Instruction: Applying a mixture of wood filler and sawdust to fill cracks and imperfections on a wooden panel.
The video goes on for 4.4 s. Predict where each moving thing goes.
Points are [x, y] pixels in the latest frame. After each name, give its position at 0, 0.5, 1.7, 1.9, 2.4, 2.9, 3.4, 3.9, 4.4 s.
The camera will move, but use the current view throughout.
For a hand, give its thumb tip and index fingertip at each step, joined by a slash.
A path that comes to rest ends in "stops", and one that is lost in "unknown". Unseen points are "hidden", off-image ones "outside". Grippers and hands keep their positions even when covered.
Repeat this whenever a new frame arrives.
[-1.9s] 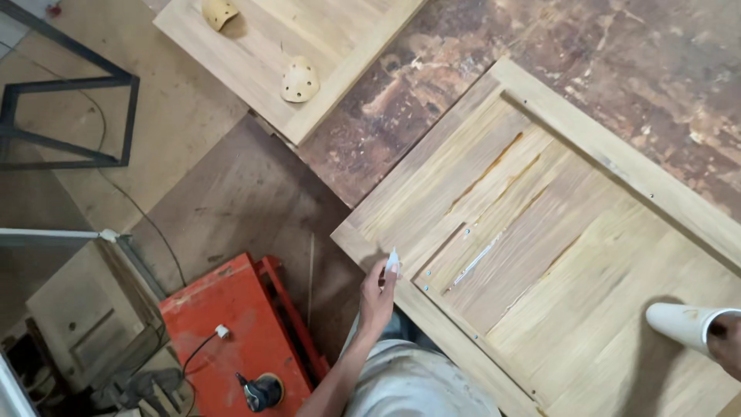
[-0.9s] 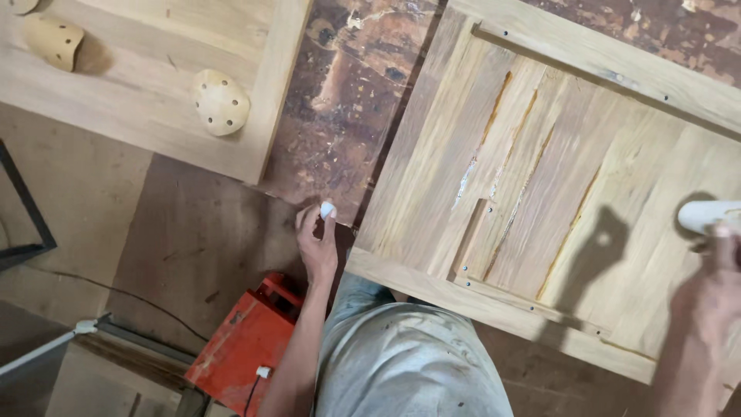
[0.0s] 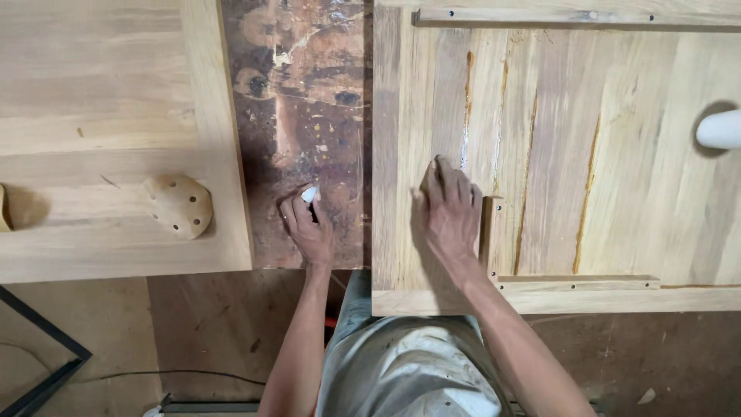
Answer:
small white glue bottle: [309, 195] [312, 197] [314, 193] [314, 194] [314, 195] [313, 193] [311, 193] [307, 195] [446, 114]
left hand: [313, 195]/[311, 198] [314, 201]/[310, 197] [315, 196]/[311, 190] [317, 197]/[313, 190] [316, 197]/[312, 191] [317, 194]/[311, 190] [315, 194]/[312, 197] [311, 196]/[310, 204] [332, 188]/[334, 182]
right hand: [414, 189]/[427, 171] [392, 196]/[426, 155] [386, 112]/[414, 71] [403, 86]/[437, 48] [380, 100]/[414, 58] [387, 178]/[410, 123] [348, 151]/[379, 101] [330, 225]/[319, 190] [439, 121]/[439, 105]

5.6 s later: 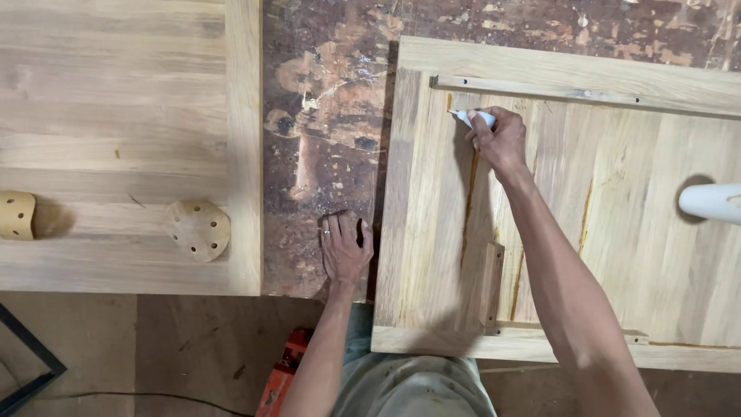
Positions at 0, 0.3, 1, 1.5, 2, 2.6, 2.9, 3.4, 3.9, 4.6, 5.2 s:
small white glue bottle: [475, 118] [473, 137] [469, 181] [466, 209] [465, 229] [462, 257] [459, 273] [458, 305] [482, 383] [383, 401] [346, 309]
left hand: [362, 223]/[352, 228] [362, 224]/[351, 228] [363, 226]/[352, 228] [362, 226]/[354, 223] [363, 227]/[355, 226] [364, 228]/[355, 227] [361, 229]/[356, 226] [360, 236]/[357, 233] [315, 350]/[313, 347] [386, 407]/[391, 393] [347, 316]/[348, 313]
right hand: [472, 114]/[470, 122] [471, 132]/[470, 139] [464, 177]/[463, 183] [463, 206]/[461, 211] [461, 226]/[458, 231] [460, 254]/[457, 260] [457, 268]/[455, 275] [455, 303]/[453, 309] [468, 383]/[471, 369] outside/[391, 408] [484, 412]/[489, 398]

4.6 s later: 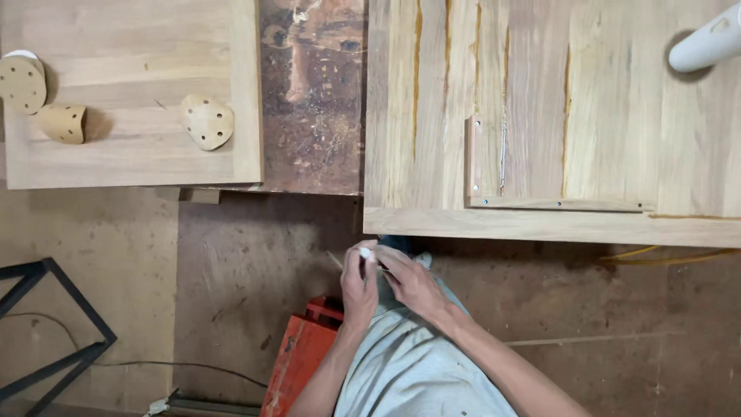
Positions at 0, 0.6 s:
small white glue bottle: [366, 253] [340, 202]
left hand: [368, 256]/[374, 248] [341, 207]/[343, 208]
right hand: [381, 273]/[373, 258] [486, 308]/[493, 301]

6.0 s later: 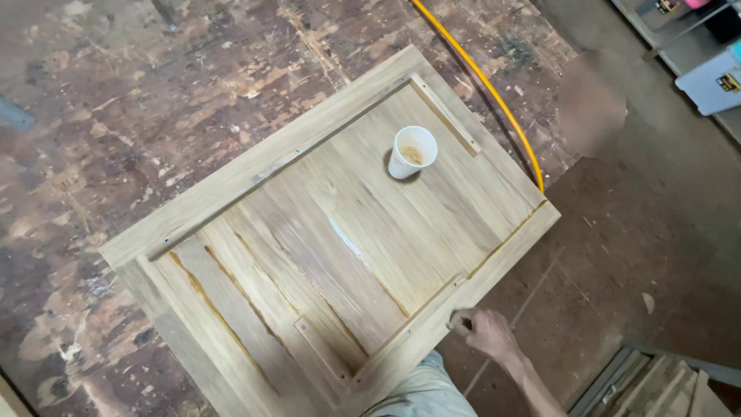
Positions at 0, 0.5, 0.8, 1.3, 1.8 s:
right hand: [468, 330]/[470, 336] [412, 150]/[413, 148] [406, 150]/[398, 152] [406, 151]/[399, 149] [412, 159]/[409, 159]

